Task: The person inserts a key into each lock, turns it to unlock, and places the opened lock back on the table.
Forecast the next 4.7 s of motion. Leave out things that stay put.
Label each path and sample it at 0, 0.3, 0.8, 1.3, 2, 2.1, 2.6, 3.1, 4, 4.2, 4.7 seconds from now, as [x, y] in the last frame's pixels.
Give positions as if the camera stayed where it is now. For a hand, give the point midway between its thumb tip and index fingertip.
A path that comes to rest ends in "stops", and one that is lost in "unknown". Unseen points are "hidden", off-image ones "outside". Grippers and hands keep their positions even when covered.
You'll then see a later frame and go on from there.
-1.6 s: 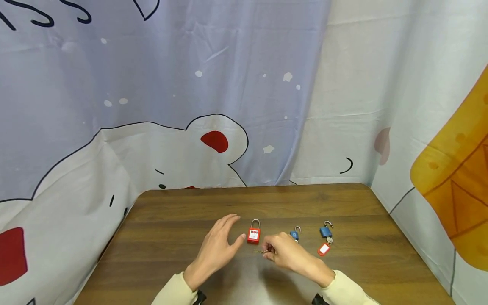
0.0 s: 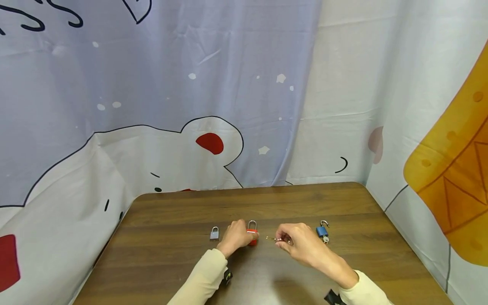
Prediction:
red padlock: [252, 236] [252, 235] [253, 236] [252, 236] [251, 235] [250, 235] [249, 237] [252, 225] [251, 207] [250, 205] [249, 202]
single brass key: [274, 239] [275, 239] [276, 241] [277, 241] [276, 242] [276, 242] [276, 237] [274, 231] [271, 224] [270, 223] [265, 225]
left hand: [250, 232] [250, 234] [251, 234] [250, 234] [250, 234] [250, 235] [246, 234] [249, 222] [247, 206] [247, 203] [246, 200]
right hand: [273, 241] [274, 242] [276, 243] [276, 243] [276, 244] [276, 244] [275, 238] [274, 233] [271, 230] [270, 230] [265, 231]

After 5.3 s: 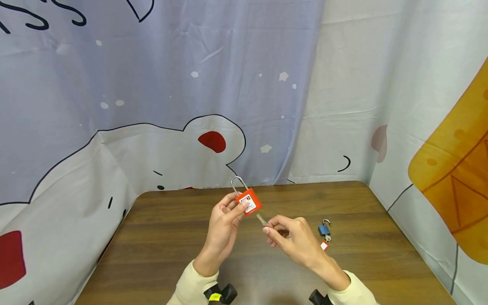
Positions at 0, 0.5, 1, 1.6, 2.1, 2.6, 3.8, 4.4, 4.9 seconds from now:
red padlock: [248, 200] [249, 203] [251, 207] [256, 211] [256, 213] [261, 217] [267, 239] stops
single brass key: [263, 221] [263, 222] [264, 224] [266, 225] [265, 228] [269, 233] [264, 254] [263, 259] [260, 256]
left hand: [243, 198] [245, 201] [247, 204] [252, 209] [253, 210] [257, 214] [263, 235] [264, 239] [261, 238]

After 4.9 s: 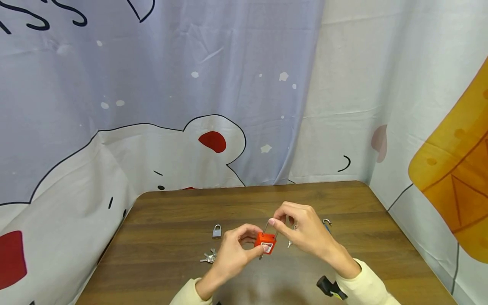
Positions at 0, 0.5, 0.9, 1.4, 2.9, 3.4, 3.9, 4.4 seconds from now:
red padlock: [266, 241] [268, 243] [267, 242] [260, 233] [256, 231] stops
single brass key: [261, 256] [264, 257] [264, 257] [259, 249] [257, 246] [254, 245] stops
left hand: [262, 238] [265, 239] [263, 238] [257, 230] [253, 229] [250, 227] [246, 226] [245, 218]
right hand: [268, 221] [263, 227] [266, 223] [268, 216] [259, 263] [259, 267] [260, 267] [260, 254]

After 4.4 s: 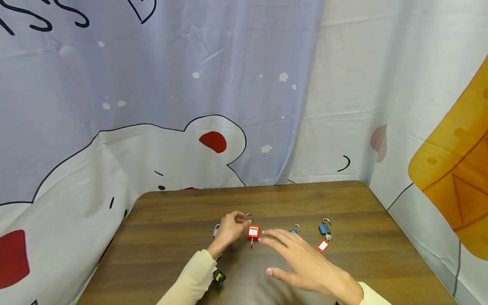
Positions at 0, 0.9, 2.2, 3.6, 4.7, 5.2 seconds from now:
bunch of silver keys: [211, 255] [211, 255] [211, 255] [208, 260] [211, 253] [221, 245]
left hand: [245, 217] [232, 208] unknown
right hand: [261, 253] [256, 215] [202, 250] [209, 262] [212, 253] [218, 242]

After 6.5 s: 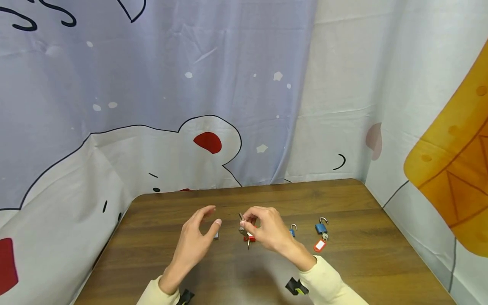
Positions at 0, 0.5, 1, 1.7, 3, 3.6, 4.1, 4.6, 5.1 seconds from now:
bunch of silver keys: [243, 226] [249, 223] [248, 219] [246, 218] [255, 229] [260, 230] stops
left hand: [217, 212] [231, 216] [242, 214] [241, 215] [245, 221] [234, 210] [217, 218] [213, 232] [213, 234]
right hand: [239, 222] [245, 217] [246, 217] [247, 217] [248, 227] [253, 226] [255, 226] stops

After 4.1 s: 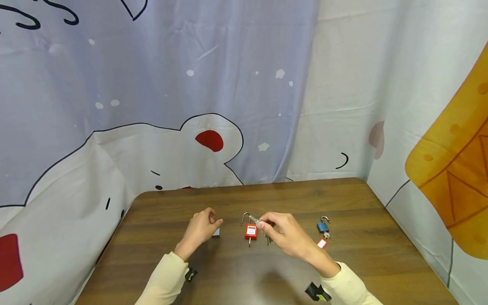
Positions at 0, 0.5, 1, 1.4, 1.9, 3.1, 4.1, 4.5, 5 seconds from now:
bunch of silver keys: [262, 228] [265, 228] [265, 229] [263, 231] [262, 231] [265, 232] [267, 220] stops
small silver padlock: [217, 232] [216, 229] [217, 229] [217, 229] [217, 229] [216, 228] [218, 210] [225, 201] [231, 195]
left hand: [218, 216] [214, 230] [215, 231] [214, 228] [214, 229] [215, 229] [218, 212] [226, 201] [233, 195]
right hand: [256, 224] [258, 225] [258, 227] [257, 228] [256, 229] [259, 230] [261, 216] stops

